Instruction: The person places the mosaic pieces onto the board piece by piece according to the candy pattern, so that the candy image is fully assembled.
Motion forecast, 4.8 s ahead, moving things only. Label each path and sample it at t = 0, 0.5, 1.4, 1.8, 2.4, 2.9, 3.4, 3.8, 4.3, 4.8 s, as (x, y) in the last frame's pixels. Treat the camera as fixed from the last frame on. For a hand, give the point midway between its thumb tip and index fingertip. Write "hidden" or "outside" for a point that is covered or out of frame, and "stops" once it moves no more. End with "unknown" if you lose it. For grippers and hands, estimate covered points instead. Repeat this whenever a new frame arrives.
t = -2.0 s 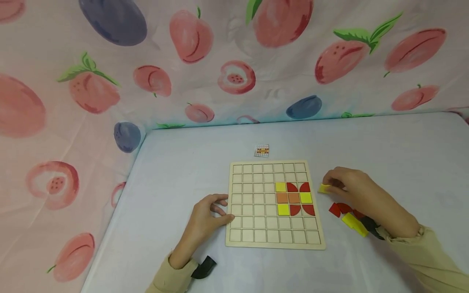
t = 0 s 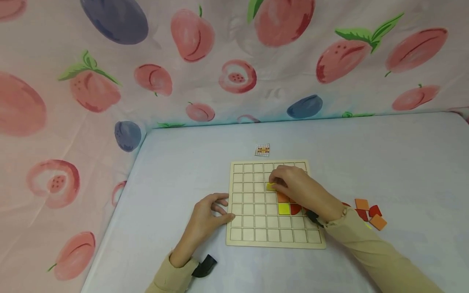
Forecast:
right hand: (272, 187) (272, 185) (274, 186) (288, 187) (311, 189) (332, 193) (349, 200) (356, 206) (360, 208) (351, 204)

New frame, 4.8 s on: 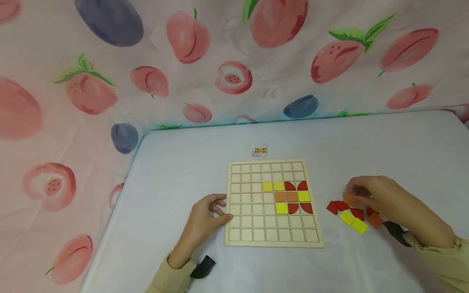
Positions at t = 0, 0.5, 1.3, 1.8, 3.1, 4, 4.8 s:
orange square tile: (350, 199) (323, 196) (289, 192) (275, 196) (268, 198) stops
right hand: (347, 202) (321, 198) (288, 194) (273, 198) (266, 198) (279, 197) (317, 199)

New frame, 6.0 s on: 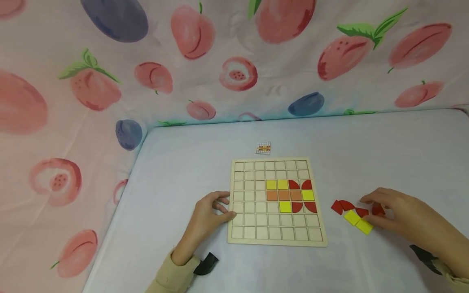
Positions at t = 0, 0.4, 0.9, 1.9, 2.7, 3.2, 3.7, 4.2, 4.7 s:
yellow square tile: (365, 226) (365, 226) (365, 226) (365, 225) (362, 216) (341, 209) (319, 202) (297, 198) (279, 202)
right hand: (362, 214) (371, 219) (373, 218) (360, 224) (361, 217) (341, 209) (318, 203) (297, 199) (279, 201)

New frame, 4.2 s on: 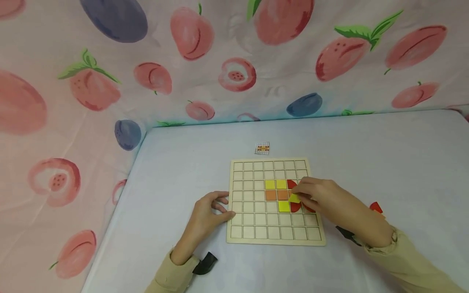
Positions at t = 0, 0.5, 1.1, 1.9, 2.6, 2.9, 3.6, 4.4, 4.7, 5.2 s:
yellow square tile: (295, 198) (278, 201) (271, 207) stops
right hand: (296, 198) (278, 200) (272, 204) (272, 206) (290, 202) (299, 201) (322, 202) (342, 211) (347, 213) (352, 216)

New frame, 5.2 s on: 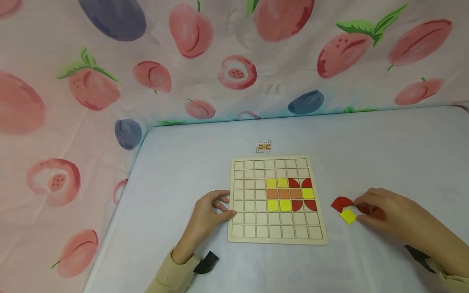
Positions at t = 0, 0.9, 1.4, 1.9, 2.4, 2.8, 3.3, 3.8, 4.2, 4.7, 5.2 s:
orange square tile: (379, 215) (379, 214) (359, 208) (332, 199) (309, 195) (291, 194) (274, 194) (263, 194) stops
right hand: (355, 215) (372, 217) (353, 211) (328, 203) (306, 199) (290, 198) (272, 198) (261, 196) stops

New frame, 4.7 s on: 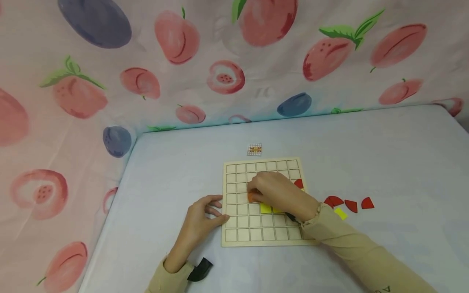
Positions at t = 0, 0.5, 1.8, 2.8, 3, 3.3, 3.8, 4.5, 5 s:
red quarter-circle tile: (336, 200) (336, 200) (336, 200) (336, 200) (335, 201) (334, 201) (329, 199) (307, 189) (289, 184)
right hand: (251, 199) (252, 198) (285, 194) (324, 205) (325, 206) (326, 207) (323, 203) (302, 194) (289, 189)

